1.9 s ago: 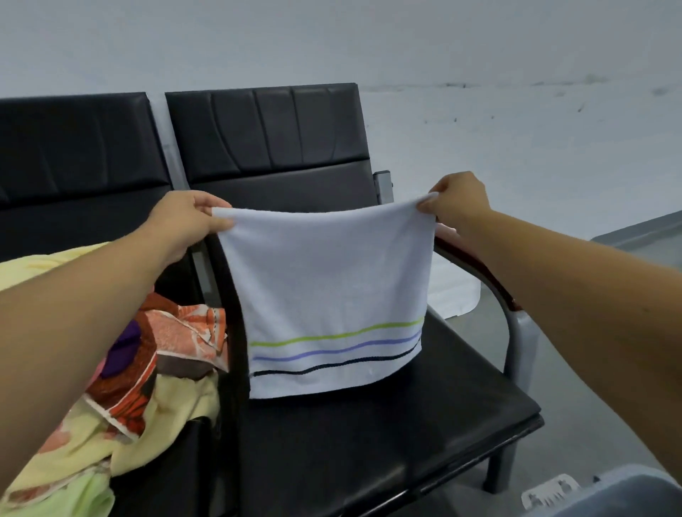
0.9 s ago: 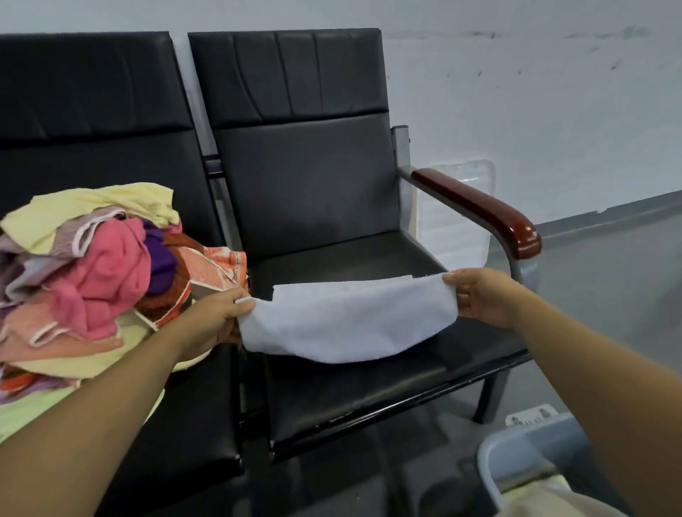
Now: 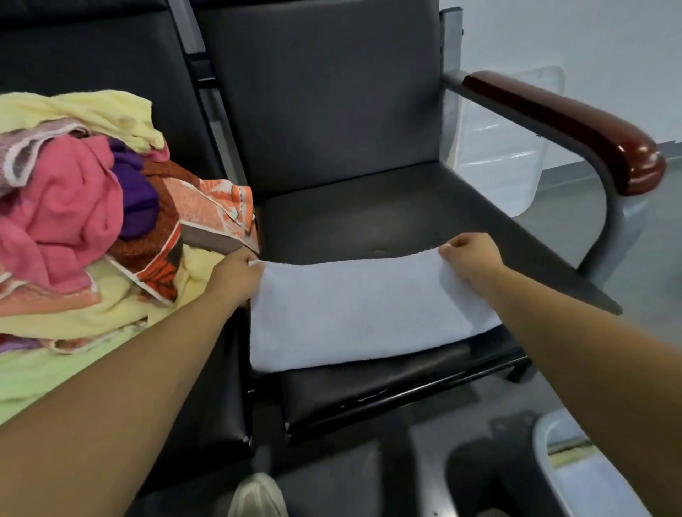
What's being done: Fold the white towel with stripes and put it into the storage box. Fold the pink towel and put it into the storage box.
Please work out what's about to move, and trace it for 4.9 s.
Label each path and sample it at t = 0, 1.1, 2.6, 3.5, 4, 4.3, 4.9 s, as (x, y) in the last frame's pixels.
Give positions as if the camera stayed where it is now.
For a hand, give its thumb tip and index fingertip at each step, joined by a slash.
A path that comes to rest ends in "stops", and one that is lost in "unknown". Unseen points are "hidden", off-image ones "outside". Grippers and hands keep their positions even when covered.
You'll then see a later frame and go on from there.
white towel with stripes: (362, 311) (357, 315) (375, 329) outside (666, 505) (658, 515) outside
left hand: (261, 262)/(262, 271) (293, 311)/(278, 310) (361, 300)/(354, 302) (659, 404)/(677, 383) (621, 464)/(615, 440) (590, 470)/(591, 473) (488, 245)/(494, 255)
right hand: (443, 245)/(441, 251) (382, 302)/(391, 287) (398, 300)/(409, 306) outside outside outside (612, 287)/(610, 297)

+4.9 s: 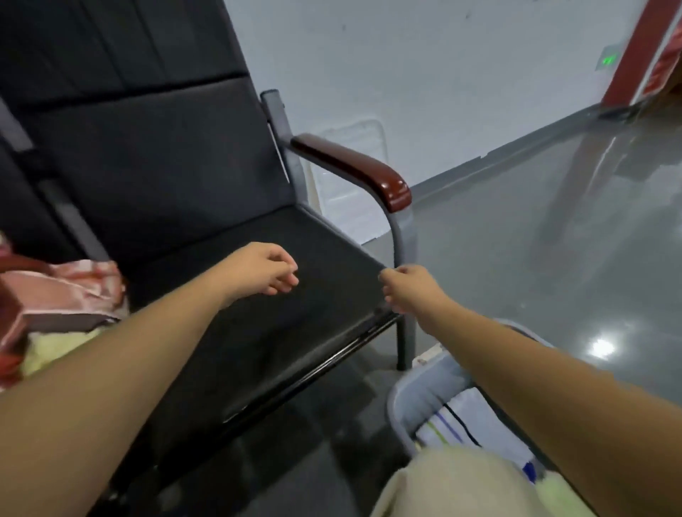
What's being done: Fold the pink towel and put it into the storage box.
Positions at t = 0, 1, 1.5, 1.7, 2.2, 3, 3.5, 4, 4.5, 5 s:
pink towel: hidden outside outside outside (21, 256) (140, 303) (78, 244) (148, 249) (241, 312) (258, 339)
left hand: (290, 268)/(296, 274) outside outside outside outside (76, 326)/(87, 316) (73, 179)/(88, 182) (56, 279)/(72, 283) (161, 323)/(171, 316) (166, 356)/(148, 350)
right hand: (380, 276)/(383, 283) outside outside outside (82, 160)/(85, 170) (152, 218)/(142, 225) (137, 242)/(138, 204) (235, 204)/(236, 217) (246, 187)/(252, 196) (290, 292)/(310, 278)

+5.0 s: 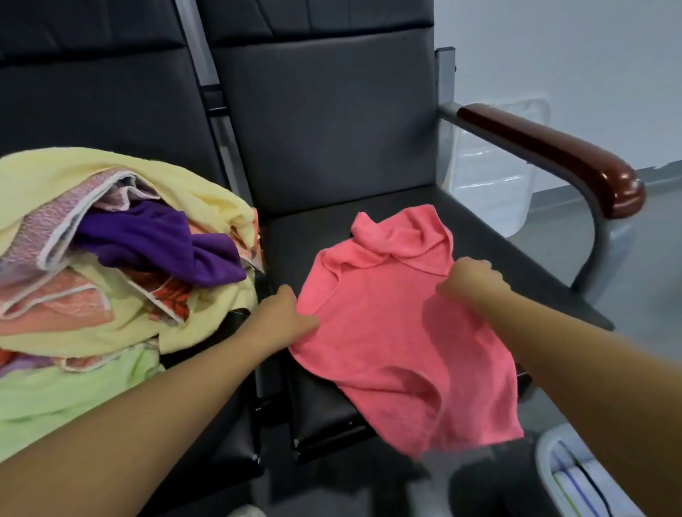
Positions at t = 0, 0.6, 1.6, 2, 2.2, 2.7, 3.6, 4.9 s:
pink towel: (405, 330) (404, 340) (398, 367) (394, 337) (389, 275) (364, 105) (386, 319) (382, 324)
left hand: (311, 320)/(293, 309) (330, 316)/(319, 303) (298, 302)/(299, 305) (291, 254)/(300, 236) (266, 184)/(274, 173) (231, 24)/(238, 21) (301, 352)/(288, 354) (286, 215)/(296, 202)
right hand: (442, 286)/(463, 275) (472, 300)/(472, 288) (480, 278)/(465, 274) (469, 217)/(458, 223) (473, 144)/(471, 147) (526, 9)/(532, 9) (495, 325)/(502, 328) (426, 203)/(424, 189)

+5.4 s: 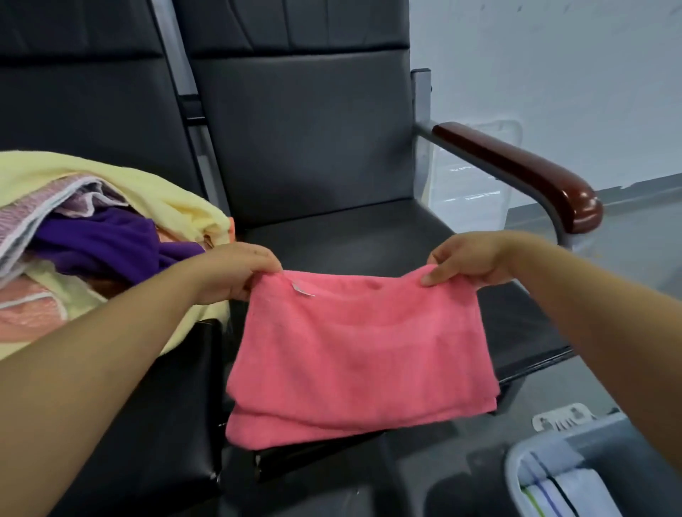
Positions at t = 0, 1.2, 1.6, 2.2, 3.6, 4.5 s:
pink towel: (364, 354) (364, 357) (363, 357) (353, 317) (340, 112) (345, 343)
left hand: (278, 270)/(285, 276) (276, 292)/(275, 290) (266, 290)/(266, 289) (263, 225)/(270, 219) (194, 24)/(196, 1) (246, 355)/(245, 348)
right hand: (425, 289)/(430, 284) (425, 276)/(417, 269) (419, 283)/(420, 284) (429, 236)/(429, 236) (495, 14)/outside (451, 326)/(448, 330)

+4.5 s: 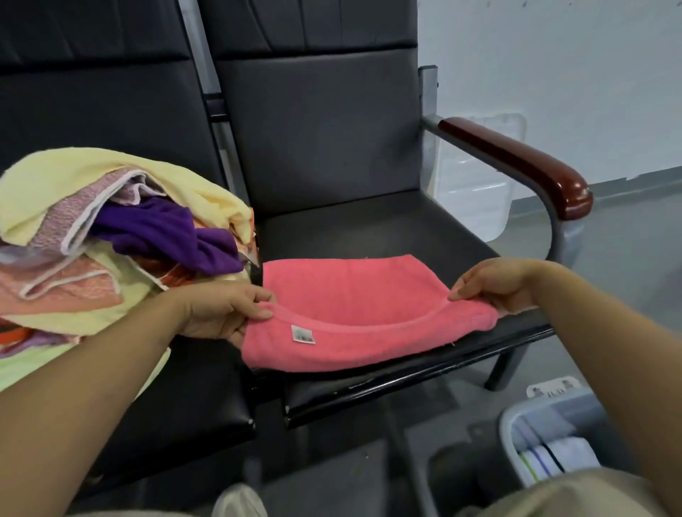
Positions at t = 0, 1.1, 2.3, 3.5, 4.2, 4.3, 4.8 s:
pink towel: (360, 314) (348, 295) (353, 308) (371, 321) (379, 289) (388, 276) (557, 323)
left hand: (278, 322)/(276, 317) (268, 259)/(262, 259) (282, 303)/(273, 294) (346, 332)/(335, 293) (363, 277)/(377, 271) (368, 267)/(383, 259) (509, 304)/(516, 292)
right hand: (454, 301)/(451, 306) (415, 253)/(424, 256) (349, 330)/(348, 305) (396, 299)/(402, 306) (404, 287)/(394, 290) (407, 259)/(393, 280) (575, 291)/(561, 298)

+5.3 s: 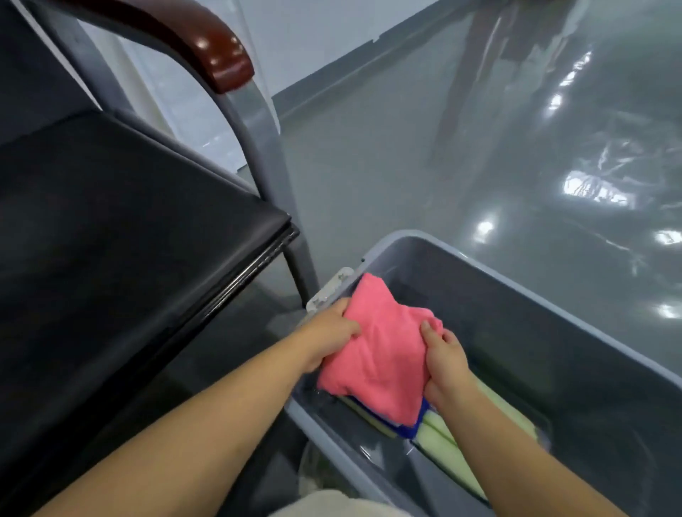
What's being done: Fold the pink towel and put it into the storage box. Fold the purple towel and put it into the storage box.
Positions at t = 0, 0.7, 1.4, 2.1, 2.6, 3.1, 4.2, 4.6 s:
pink towel: (382, 350) (390, 365) (345, 367) stops
left hand: (357, 329)/(365, 301) (354, 356)/(357, 357) outside unknown
right hand: (421, 323)/(420, 328) (429, 358)/(439, 357) outside/(22, 248) outside unknown

